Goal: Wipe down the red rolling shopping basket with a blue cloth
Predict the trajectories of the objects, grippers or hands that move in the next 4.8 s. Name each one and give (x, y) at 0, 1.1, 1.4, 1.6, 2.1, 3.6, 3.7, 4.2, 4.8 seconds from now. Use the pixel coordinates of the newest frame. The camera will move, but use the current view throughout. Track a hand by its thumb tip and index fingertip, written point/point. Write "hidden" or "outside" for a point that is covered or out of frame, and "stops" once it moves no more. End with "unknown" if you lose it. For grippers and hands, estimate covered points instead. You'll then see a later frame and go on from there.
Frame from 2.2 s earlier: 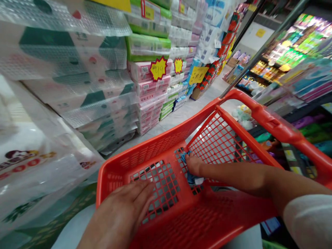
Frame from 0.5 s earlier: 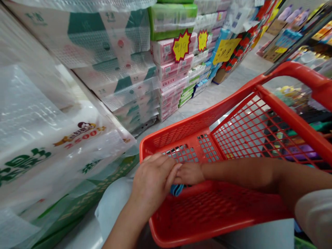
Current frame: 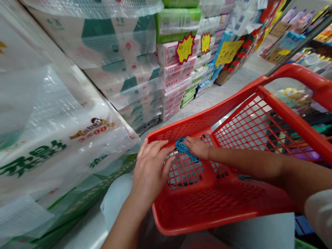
red rolling shopping basket: (220, 156) (225, 153) (223, 155) (223, 157) (221, 159) (227, 158) (226, 156) (229, 157) (232, 156)
blue cloth: (185, 148) (204, 158) (213, 173) (220, 186) (176, 201) (178, 202) (175, 186) (171, 175) (168, 166)
left hand: (172, 157)/(174, 151) (170, 156)/(173, 153) (159, 158)/(171, 154) (159, 159)/(171, 155) (161, 159)/(173, 157) (161, 160)/(173, 153) (161, 161)/(173, 153) (159, 162)/(171, 143) (157, 166)/(173, 148)
right hand: (184, 154)/(179, 151) (210, 166)/(202, 162) unknown

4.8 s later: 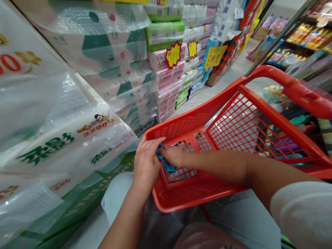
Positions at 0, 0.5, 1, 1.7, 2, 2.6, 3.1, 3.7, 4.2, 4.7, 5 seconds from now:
red rolling shopping basket: (215, 142) (217, 141) (225, 142) (240, 156) (234, 148) (225, 132) (220, 125) (208, 118) (205, 112) (209, 111) (212, 108)
blue cloth: (165, 160) (175, 179) (157, 205) (240, 189) (237, 174) (277, 151) (256, 138) (204, 147) (189, 160) (187, 162) (186, 163)
left hand: (152, 156)/(166, 140) (153, 150)/(166, 136) (153, 150)/(166, 135) (186, 210)/(190, 193) (179, 196)/(186, 181) (186, 179)/(185, 168) (194, 173)/(193, 161) (194, 158)/(190, 149) (194, 149)/(190, 141) (195, 149)/(188, 142) (193, 148)/(185, 141)
right hand: (163, 157)/(162, 153) (161, 179)/(163, 176) (170, 215)/(168, 214) (245, 199)/(236, 187) (246, 180)/(242, 169) (276, 154)/(280, 143) (260, 142)/(264, 131) (210, 143)/(217, 132) (189, 160)/(195, 147) unknown

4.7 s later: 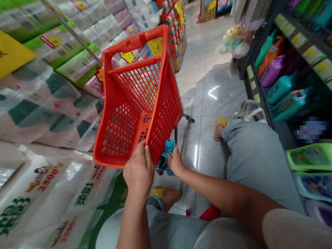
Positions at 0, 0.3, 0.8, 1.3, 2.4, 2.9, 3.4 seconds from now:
red rolling shopping basket: (140, 107) (145, 102) (145, 107) (146, 104) (142, 108) (145, 104) hidden
blue cloth: (163, 159) (166, 160) (168, 149) (156, 160) (173, 119) (167, 125) (182, 104)

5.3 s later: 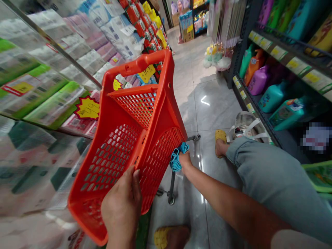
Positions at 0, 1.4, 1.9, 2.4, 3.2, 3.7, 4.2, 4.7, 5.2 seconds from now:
red rolling shopping basket: (135, 145) (121, 152) (120, 148) (119, 139) (130, 149) (90, 222) outside outside outside
blue cloth: hidden (173, 134) (175, 144) (169, 120) (207, 159) hidden hidden (202, 108) (202, 104)
left hand: (134, 173)/(130, 169) (110, 178)/(114, 177) (140, 122)/(138, 120) (133, 121)/(138, 130) (132, 158)/(142, 159) outside unknown

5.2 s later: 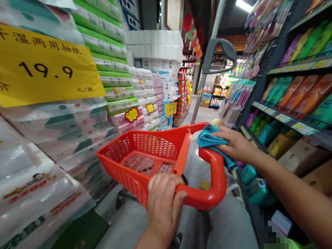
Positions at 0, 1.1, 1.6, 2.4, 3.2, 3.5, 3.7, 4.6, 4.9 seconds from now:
red rolling shopping basket: (161, 165) (156, 166) (156, 170) (162, 163) (168, 161) (177, 175) (179, 174) (178, 169) (178, 168)
blue cloth: (213, 141) (191, 160) (194, 139) hidden (222, 159) (227, 170) (235, 146) (255, 171) (247, 186)
left hand: (184, 193)/(184, 189) (181, 207)/(182, 193) (179, 217)/(180, 200) (185, 199)/(185, 189) (177, 188)/(180, 194) (157, 206)/(163, 207) (147, 200)/(155, 204) (159, 208)/(157, 190) (195, 202)/(200, 185)
right hand: (213, 145)/(204, 142) (184, 159)/(178, 157) (194, 140)/(189, 140) unknown

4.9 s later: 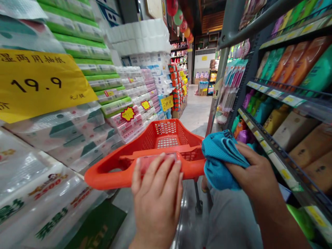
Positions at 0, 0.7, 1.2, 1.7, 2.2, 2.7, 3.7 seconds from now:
red rolling shopping basket: (161, 152) (154, 152) (144, 156) (147, 158) (145, 159) (145, 151) (153, 145)
blue cloth: (223, 159) (201, 167) (172, 195) (174, 160) (162, 159) (138, 170) (153, 170)
left hand: (177, 178)/(180, 164) (176, 183)/(183, 182) (150, 194)/(153, 196) (146, 182)/(144, 177) (113, 182)/(117, 176) (124, 173)/(115, 167) (140, 157)/(126, 161)
right hand: (219, 161)/(214, 153) (201, 169)/(193, 162) (174, 193)/(168, 186) (171, 156)/(168, 155) (161, 157)/(160, 159) (147, 168)/(140, 161) (157, 167)/(156, 161)

